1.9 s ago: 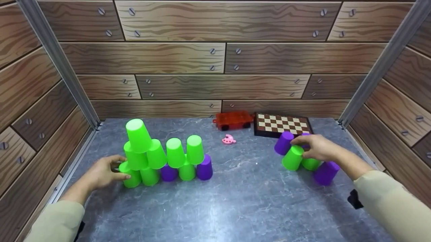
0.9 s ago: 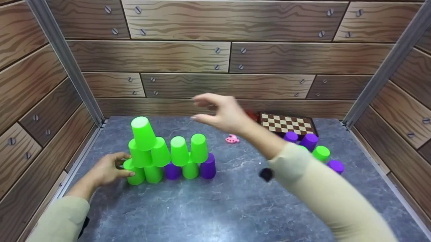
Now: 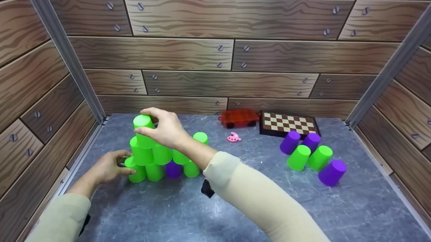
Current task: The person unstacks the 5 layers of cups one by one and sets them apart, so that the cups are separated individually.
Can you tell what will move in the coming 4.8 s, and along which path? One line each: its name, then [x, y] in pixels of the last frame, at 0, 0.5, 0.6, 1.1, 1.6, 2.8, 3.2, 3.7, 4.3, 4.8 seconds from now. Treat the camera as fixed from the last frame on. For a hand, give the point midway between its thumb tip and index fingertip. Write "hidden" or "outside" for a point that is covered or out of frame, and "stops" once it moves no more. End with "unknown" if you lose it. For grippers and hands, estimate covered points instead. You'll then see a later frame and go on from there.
green plastic cup: [144, 131] [182, 118] [195, 116] [250, 124] [286, 147] [312, 177] [311, 177] [311, 176] stops
right hand: [147, 124] [186, 112] [199, 111] [256, 121] [291, 144] [315, 173] [315, 173] [315, 173] [317, 169] [303, 148]

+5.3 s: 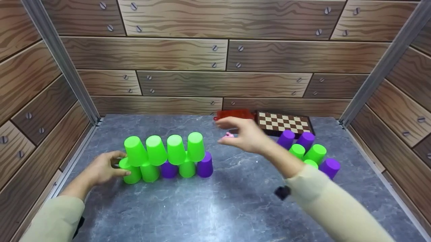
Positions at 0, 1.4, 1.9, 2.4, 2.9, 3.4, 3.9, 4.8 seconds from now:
green plastic cup: [196, 147] [236, 129] [264, 135] [267, 141] stops
right hand: [224, 136] [242, 127] [268, 134] [271, 138] [272, 139] [273, 137] [257, 126] [177, 144]

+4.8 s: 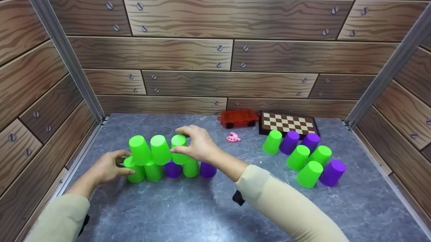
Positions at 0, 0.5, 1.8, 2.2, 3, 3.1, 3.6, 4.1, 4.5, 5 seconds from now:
green plastic cup: [179, 149] [190, 144] [272, 150] [278, 154] [278, 156] stops
right hand: [181, 144] [194, 139] [275, 146] [282, 150] [282, 153] [282, 153] [283, 153] [283, 151] [262, 139] [194, 138]

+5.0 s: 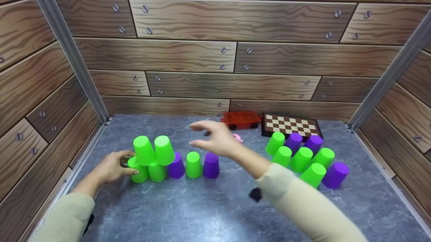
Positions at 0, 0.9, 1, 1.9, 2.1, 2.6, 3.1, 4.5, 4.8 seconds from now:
green plastic cup: [164, 150] [170, 148] [177, 146] [265, 159] [275, 165] [288, 174] stops
right hand: [197, 139] [174, 143] [182, 141] [268, 155] [278, 160] [291, 170] [291, 171] [291, 164] [269, 149]

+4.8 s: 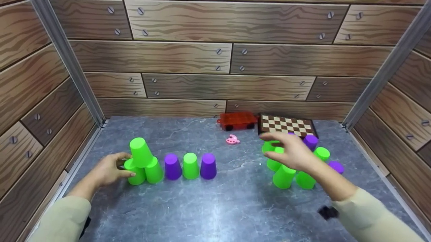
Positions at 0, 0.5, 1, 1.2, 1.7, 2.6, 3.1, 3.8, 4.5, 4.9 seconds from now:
green plastic cup: [141, 153] [141, 153] [141, 153] [140, 152] [173, 138] [249, 136] [254, 141] stops
right hand: [265, 149] [184, 138] [145, 143] [143, 146] [176, 134] [253, 133] [258, 137] [256, 140] [258, 134] [249, 132]

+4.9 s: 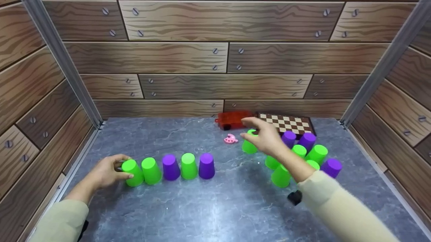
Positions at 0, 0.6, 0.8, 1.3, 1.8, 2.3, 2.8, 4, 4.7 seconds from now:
purple plastic cup: [206, 166] [206, 166] [206, 166] [207, 166] [240, 155] [254, 154] stops
right hand: [246, 131] [215, 157] [212, 160] [213, 162] [246, 152] [261, 152] [262, 150] [196, 160] [195, 161]

